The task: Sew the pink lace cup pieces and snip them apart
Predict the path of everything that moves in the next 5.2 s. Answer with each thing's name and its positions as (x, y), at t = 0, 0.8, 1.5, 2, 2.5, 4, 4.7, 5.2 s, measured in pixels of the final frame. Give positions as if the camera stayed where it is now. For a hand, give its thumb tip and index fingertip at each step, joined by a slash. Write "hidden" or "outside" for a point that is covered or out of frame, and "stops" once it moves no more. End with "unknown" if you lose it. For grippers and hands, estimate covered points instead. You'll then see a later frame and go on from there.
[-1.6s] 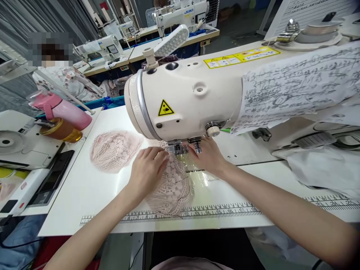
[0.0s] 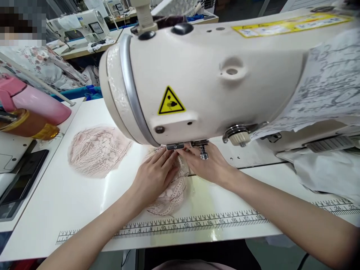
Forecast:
pink lace cup piece: (168, 187) (168, 185) (158, 170) (160, 162) (165, 164) stops
left hand: (176, 167)/(178, 152) (175, 166)/(178, 151) (166, 215)/(171, 211) (163, 198)/(160, 190) (181, 194)/(175, 181) (165, 174)/(171, 165) (169, 172)/(176, 160) (167, 172)/(177, 166)

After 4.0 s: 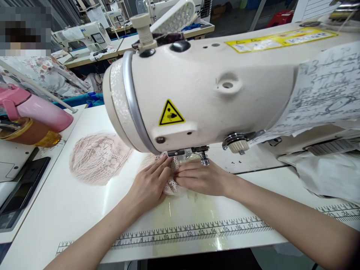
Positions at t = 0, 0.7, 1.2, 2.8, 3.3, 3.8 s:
pink lace cup piece: (166, 173) (167, 171) (165, 171) (165, 166) (164, 165) (162, 164)
left hand: (166, 180)/(171, 171) (170, 178)/(177, 166) (168, 179)/(177, 172) (167, 172)/(176, 158) (172, 172)/(176, 158) (167, 172)/(173, 167)
right hand: (180, 178)/(177, 182) (184, 170)/(181, 169) (183, 169)/(179, 173) unknown

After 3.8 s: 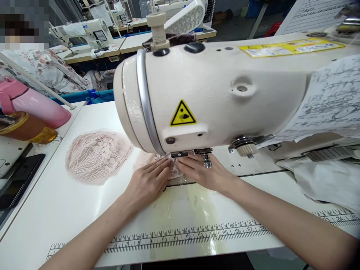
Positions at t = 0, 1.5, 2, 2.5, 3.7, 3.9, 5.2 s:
pink lace cup piece: (163, 165) (159, 163) (157, 158) (158, 161) (162, 163) (164, 164) (158, 159)
left hand: (168, 173)/(174, 168) (170, 174)/(174, 161) (171, 170)/(176, 159) (171, 168)/(176, 168) (170, 174)/(178, 164) (167, 174)/(173, 163) (168, 171)/(172, 159)

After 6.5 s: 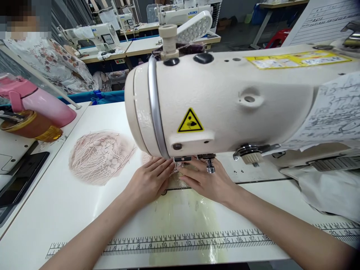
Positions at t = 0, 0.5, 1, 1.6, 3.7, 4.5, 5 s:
pink lace cup piece: (159, 160) (157, 159) (157, 160) (155, 160) (146, 141) hidden hidden
pink lace cup piece: (101, 157) (101, 157) (101, 157) (101, 157) (98, 159) (180, 208) (163, 199)
left hand: (170, 175)/(177, 165) (167, 172)/(177, 162) (170, 173)/(176, 162) (175, 177)/(177, 162) (75, 150)/(79, 157) (181, 204)/(179, 203) (177, 186)/(186, 171)
right hand: (183, 175)/(179, 166) (181, 174)/(176, 164) (182, 172)/(178, 163) (182, 174)/(177, 164) (189, 162)/(187, 156) (197, 169)/(183, 174) (197, 167)/(186, 171)

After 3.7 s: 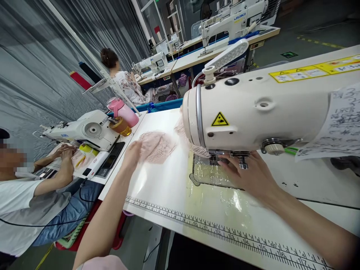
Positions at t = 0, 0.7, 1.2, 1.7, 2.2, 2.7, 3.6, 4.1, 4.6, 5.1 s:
pink lace cup piece: (155, 147) (212, 190) (199, 182) (195, 172) (195, 172) (195, 171) (196, 161) (203, 163) stops
left hand: (144, 140)/(144, 145) (213, 193)/(211, 193) (210, 179)/(220, 169) (206, 169)/(214, 160) (207, 169)/(214, 160) (208, 169)/(215, 159) (180, 178)/(186, 175) (198, 164)/(201, 172) (207, 173)/(217, 164) (201, 171)/(215, 163)
right hand: (224, 160)/(222, 157) (232, 169)/(217, 171) (232, 168)/(220, 170) (224, 165)/(216, 167) (224, 164)/(217, 165) (224, 163)/(217, 163) (223, 173)/(215, 172) (221, 172)/(214, 167) unknown

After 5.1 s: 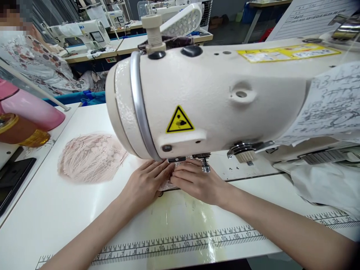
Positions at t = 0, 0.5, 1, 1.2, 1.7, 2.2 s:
right hand: (180, 175)/(173, 181) (181, 171)/(175, 178) (186, 169)/(177, 173) (188, 167)/(179, 172) (191, 164)/(179, 166) (195, 164)/(178, 164)

